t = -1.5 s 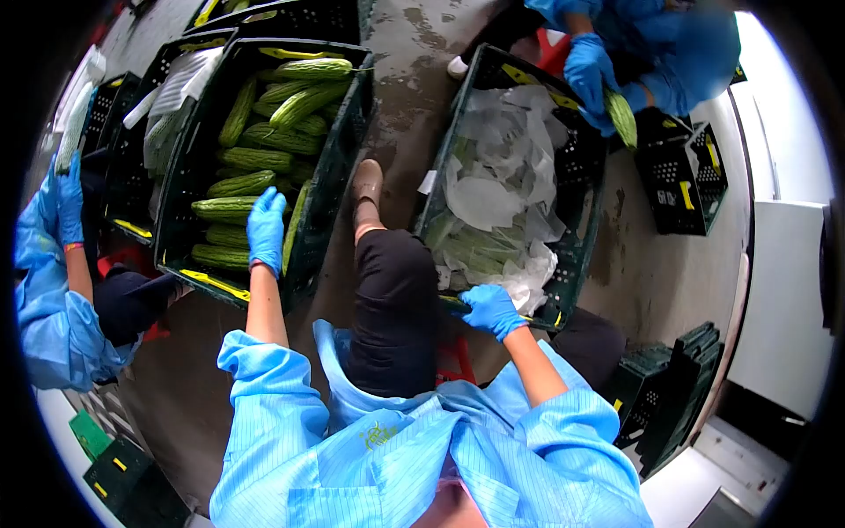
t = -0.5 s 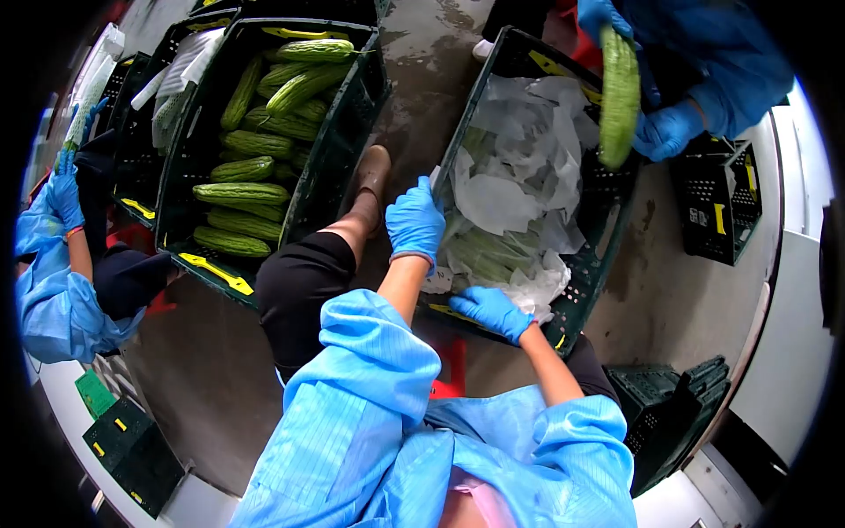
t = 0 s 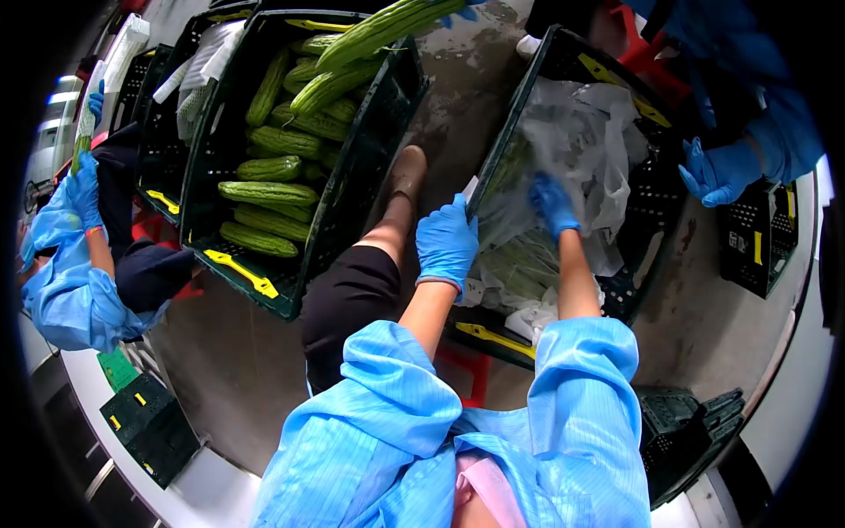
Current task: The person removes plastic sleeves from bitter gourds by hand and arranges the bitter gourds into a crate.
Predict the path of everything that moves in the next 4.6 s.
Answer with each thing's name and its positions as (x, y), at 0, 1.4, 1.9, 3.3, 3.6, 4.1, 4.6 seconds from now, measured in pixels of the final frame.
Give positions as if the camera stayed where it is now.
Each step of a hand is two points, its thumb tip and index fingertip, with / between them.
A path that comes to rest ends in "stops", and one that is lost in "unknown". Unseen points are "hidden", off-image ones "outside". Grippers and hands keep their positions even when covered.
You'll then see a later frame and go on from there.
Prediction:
green bitter gourd with thin stem: hidden (510, 282) (562, 376) (427, 362) (438, 351) (452, 368) (473, 402)
translucent plastic sleeve: hidden (519, 295) (572, 397) (470, 394) (476, 376) (507, 402) (529, 439)
dark green crate with yellow handles: (570, 205) (570, 226) (570, 234) (539, 245) stops
left hand: (474, 218)/(461, 205) (469, 215)/(462, 209) (477, 219)/(464, 188) (374, 314)/(405, 288) (384, 308)/(410, 286) (404, 348)/(435, 306) (419, 342)/(465, 317)
right hand: (539, 185)/(536, 184) (528, 315)/(541, 322) (615, 417)/(607, 416) (541, 482)/(564, 447) (555, 450)/(578, 427) (602, 471)/(612, 459) outside/(635, 506)

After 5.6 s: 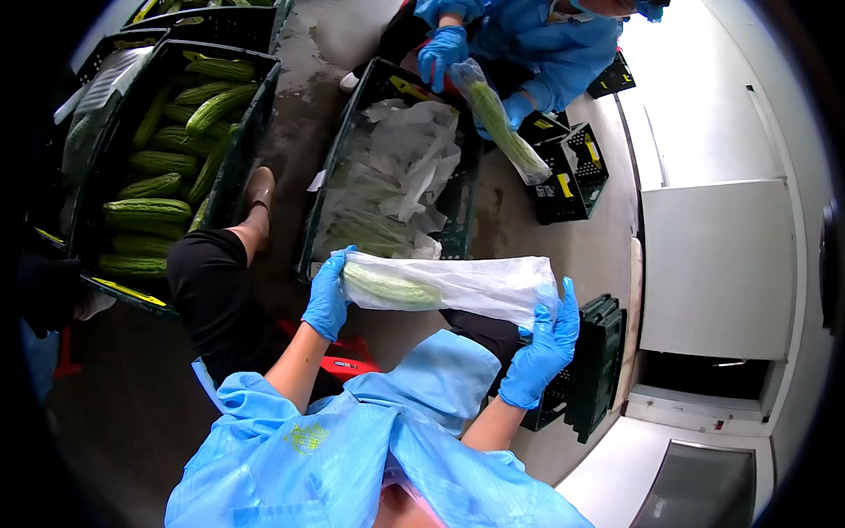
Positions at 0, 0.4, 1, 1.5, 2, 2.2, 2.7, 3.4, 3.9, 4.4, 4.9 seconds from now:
green bitter gourd with thin stem: (392, 285) (377, 271) (415, 253) (399, 280) (396, 276) (396, 274) (385, 260) (385, 242) stops
translucent plastic sleeve: (449, 285) (419, 272) (421, 239) (375, 265) (364, 266) (365, 269) (391, 294) (469, 318) (377, 287) (339, 250) (296, 239)
left hand: (338, 253)/(354, 247) (316, 240)/(337, 228) (335, 262)/(350, 254) (386, 303)/(387, 308) (391, 308)/(389, 315) (388, 300)/(387, 308) (391, 294)/(394, 300) (395, 290)/(406, 296) (340, 245)/(352, 224) (272, 219)/(278, 200) (234, 217)/(229, 199)
right hand: (541, 305)/(566, 285) (543, 302)/(555, 288) (396, 285)/(394, 268) (410, 281)/(394, 282) (410, 287)/(397, 309) (410, 289)/(400, 314) (431, 283)/(407, 280) (469, 315)/(542, 328) (431, 351)/(427, 344) (425, 311)/(425, 322) (410, 308)/(401, 302)

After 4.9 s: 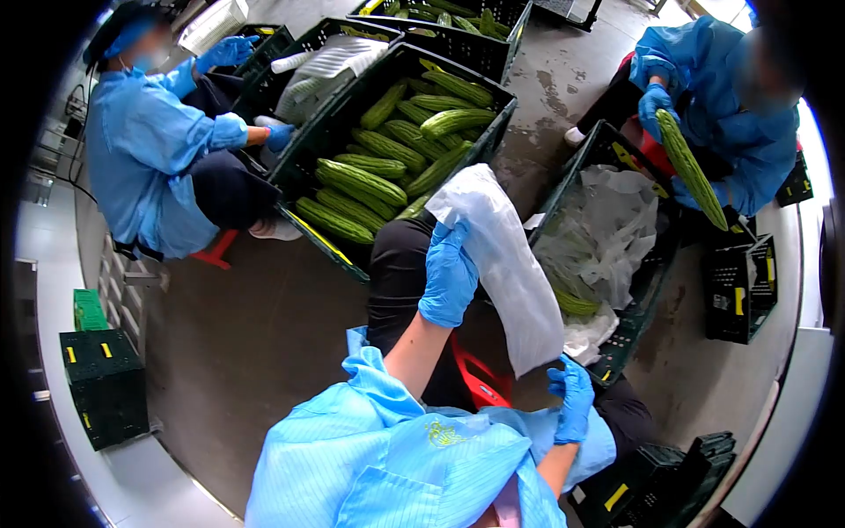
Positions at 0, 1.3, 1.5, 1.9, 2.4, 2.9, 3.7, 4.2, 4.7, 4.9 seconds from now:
green bitter gourd with thin stem: (568, 300) (568, 300) (568, 300) (568, 300) (568, 300) (584, 304) (599, 308) (582, 358) (522, 354) (509, 344)
translucent plastic sleeve: (508, 264) (601, 335) (579, 335) (573, 337) (576, 330) stops
left hand: (462, 222)/(462, 205) (533, 262)/(525, 231) (526, 261)/(522, 241) (523, 261)/(520, 242) (521, 264)/(518, 243) (522, 265)/(519, 241) (519, 264)/(517, 242) (519, 257)/(506, 239) (513, 316)/(531, 332) (508, 311)/(528, 320)
right hand: (572, 367)/(566, 359) (623, 343)/(628, 332) (591, 346)/(589, 348) (578, 336)/(579, 334) (597, 343)/(602, 326) (553, 294)/(551, 272) (604, 307)/(615, 294) (612, 382)/(616, 357) (514, 392)/(513, 376) (496, 391)/(490, 369)

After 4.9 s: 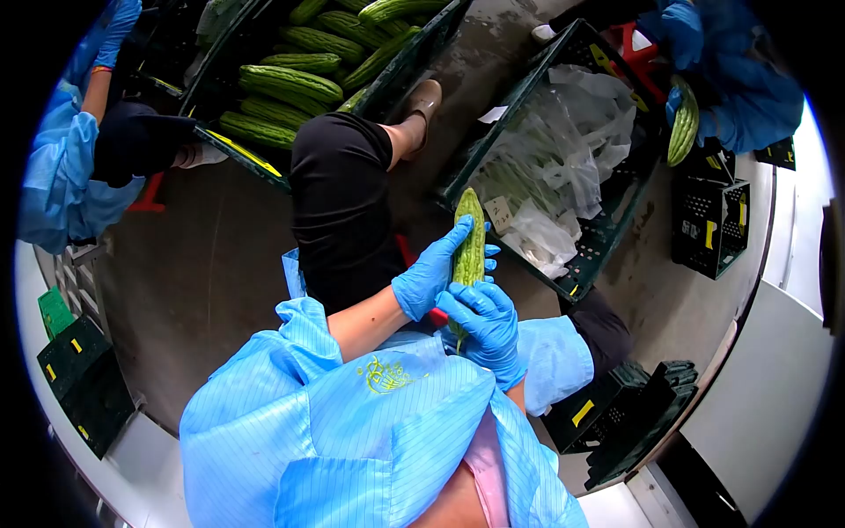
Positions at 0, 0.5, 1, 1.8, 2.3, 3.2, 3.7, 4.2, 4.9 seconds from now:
green bitter gourd with thin stem: (467, 257) (471, 255) (483, 255) (480, 256) (482, 267) (462, 244) (469, 259) (469, 257) (568, 292)
left hand: (465, 220)/(489, 230) (467, 215)/(492, 217) (462, 188)/(483, 176) (467, 198)/(480, 185) (459, 197)/(473, 195) (471, 200)/(470, 185) (496, 221)/(495, 214) (488, 215)/(486, 215) (520, 311)/(514, 323)
right hand: (455, 319)/(446, 295) (496, 290)/(489, 273) (493, 293)/(481, 289) (489, 295)/(485, 286) (517, 290)/(481, 296) (474, 292)/(477, 271) (474, 295)/(471, 287) (481, 292)/(478, 280) (605, 302)/(601, 275)

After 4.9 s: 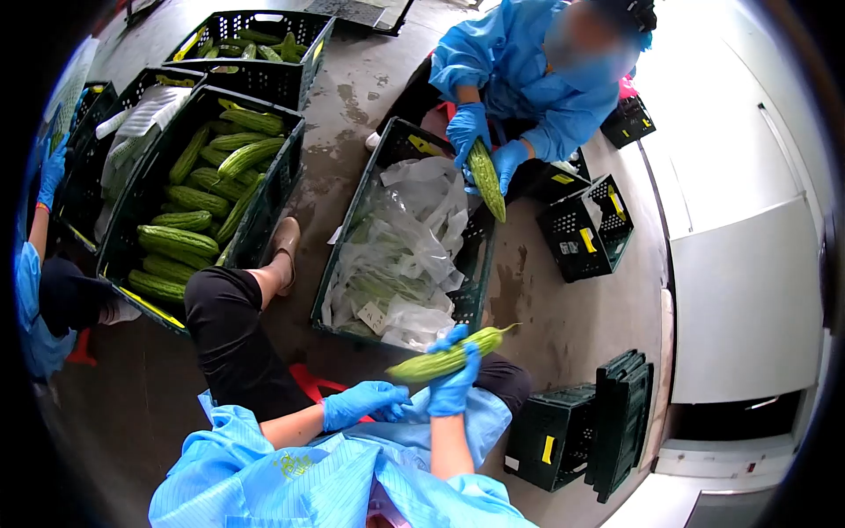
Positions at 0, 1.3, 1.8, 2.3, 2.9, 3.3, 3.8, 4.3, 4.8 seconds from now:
green bitter gourd with thin stem: (446, 356) (436, 336) (410, 338) (405, 335) stops
left hand: (400, 386)/(404, 399) (382, 359)/(388, 370) (379, 353)/(387, 365) (379, 356)/(381, 368) stops
right hand: (472, 348)/(459, 329) (452, 318)/(433, 308) (420, 316)/(406, 309) (413, 316)/(403, 312) stops

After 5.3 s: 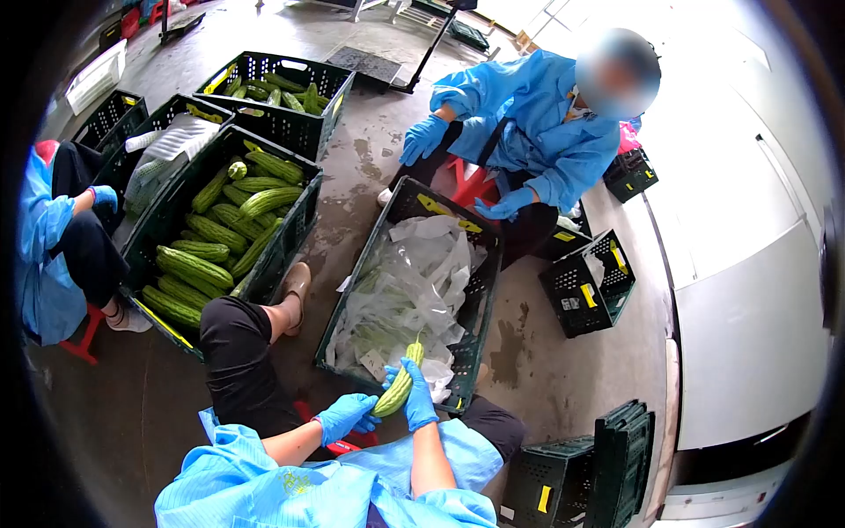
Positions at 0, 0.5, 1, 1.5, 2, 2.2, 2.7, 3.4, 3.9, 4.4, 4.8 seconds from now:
green bitter gourd with thin stem: (400, 381) (399, 381) (401, 381) (399, 382) (373, 371) (354, 353) (167, 268) (196, 285) stops
left hand: (376, 398)/(379, 411) (375, 398)/(379, 410) (376, 399)/(379, 412) (376, 396)/(379, 409) (385, 399)/(387, 392) (365, 371)/(367, 374) (173, 263)/(184, 266) (206, 296)/(185, 290) (374, 198)/(370, 175) (399, 201)/(399, 197) (399, 196)/(401, 206)
right hand: (410, 362)/(400, 359) (409, 363)/(399, 359) (409, 363)/(397, 361) (409, 363)/(399, 359) (390, 368)/(383, 362) (394, 367)/(392, 363) (390, 372)/(391, 371) (389, 373)/(388, 370) (387, 375)/(385, 374) (347, 349)/(346, 324) (408, 382)/(399, 378)

